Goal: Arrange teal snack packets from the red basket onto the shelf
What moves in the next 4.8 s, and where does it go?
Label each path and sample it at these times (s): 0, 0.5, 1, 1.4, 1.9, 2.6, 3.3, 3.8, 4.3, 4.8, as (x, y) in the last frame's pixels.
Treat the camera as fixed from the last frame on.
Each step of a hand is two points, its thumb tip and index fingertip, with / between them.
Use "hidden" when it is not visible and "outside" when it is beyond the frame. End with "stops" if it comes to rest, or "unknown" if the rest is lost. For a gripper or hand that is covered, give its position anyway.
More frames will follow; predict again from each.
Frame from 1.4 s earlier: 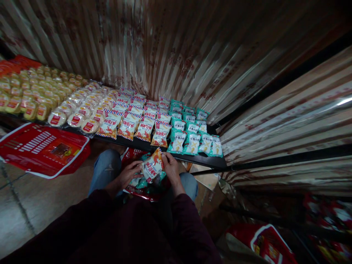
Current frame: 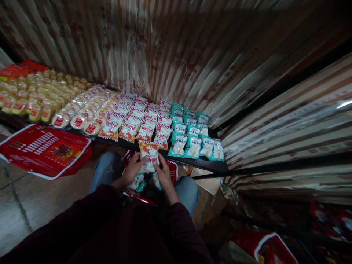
white and orange snack packet: (149, 157) (150, 158) (151, 168) (150, 171) (151, 173) (152, 173) (152, 165) (146, 158) (143, 157) (139, 160)
left hand: (148, 156)/(146, 154) (143, 154)/(141, 152) (144, 159)/(144, 159) (143, 169)/(145, 166) (144, 175)/(147, 175) (144, 177)/(146, 179) (144, 168)/(146, 167) (140, 162)/(141, 160) (138, 163)/(139, 158) (139, 147)/(140, 146)
right hand: (154, 161)/(156, 152) (156, 162)/(160, 155) (157, 161)/(156, 160) (154, 159)/(152, 156) (151, 160)/(151, 160) (150, 160)/(151, 160) (158, 151)/(156, 147) (160, 146)/(161, 140) (146, 163)/(148, 153) (144, 164)/(145, 155)

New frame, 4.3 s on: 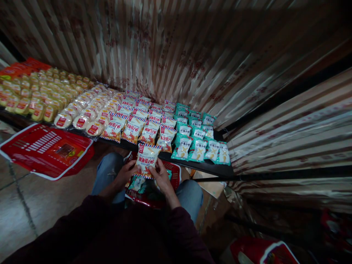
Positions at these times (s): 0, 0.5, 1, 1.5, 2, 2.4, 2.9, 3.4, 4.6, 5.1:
white and orange snack packet: (146, 160) (142, 163) (145, 153) (149, 144) (149, 140) (149, 139) (150, 139) (150, 138) (150, 136) (151, 134)
left hand: (141, 166)/(142, 161) (143, 150)/(143, 149) (146, 141)/(146, 137) (140, 147)/(138, 138) (142, 149)/(145, 139) (144, 149)/(147, 140) (148, 151)/(149, 140) (149, 150)/(149, 139) (153, 147)/(155, 137) (153, 145)/(156, 135)
right hand: (149, 167)/(152, 156) (147, 168)/(149, 158) (149, 162)/(151, 155) (153, 153)/(155, 148) (153, 151)/(155, 147) (153, 151)/(154, 150) (155, 152)/(153, 151) (161, 149)/(162, 140) (161, 152)/(161, 143) (161, 151)/(161, 143)

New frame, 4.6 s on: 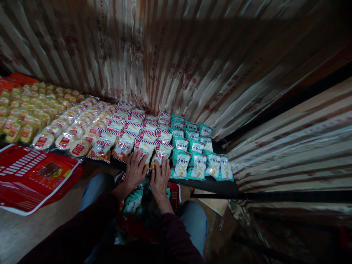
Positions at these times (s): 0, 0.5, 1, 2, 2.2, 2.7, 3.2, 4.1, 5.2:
left hand: (146, 166)/(148, 155) (147, 164)/(149, 153) (147, 163)/(149, 152) (148, 166)/(149, 156) (147, 168)/(149, 157) (147, 166)/(149, 156) (147, 165)/(150, 154) (147, 168)/(149, 156) (130, 166)/(128, 154)

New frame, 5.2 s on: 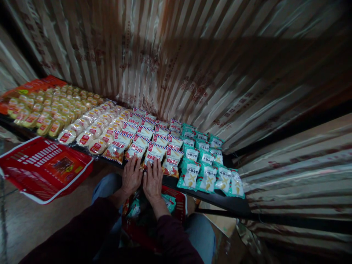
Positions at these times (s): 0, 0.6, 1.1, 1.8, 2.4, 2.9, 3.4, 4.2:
left hand: (140, 169)/(141, 158) (142, 161)/(139, 149) (141, 159)/(136, 148) (141, 159)/(137, 149) (141, 161)/(141, 151) (144, 167)/(148, 158) (145, 170)/(150, 160) (152, 195)/(161, 185)

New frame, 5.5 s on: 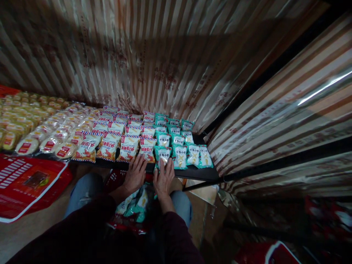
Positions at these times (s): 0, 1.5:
right hand: (158, 169)/(161, 159) (159, 162)/(167, 154)

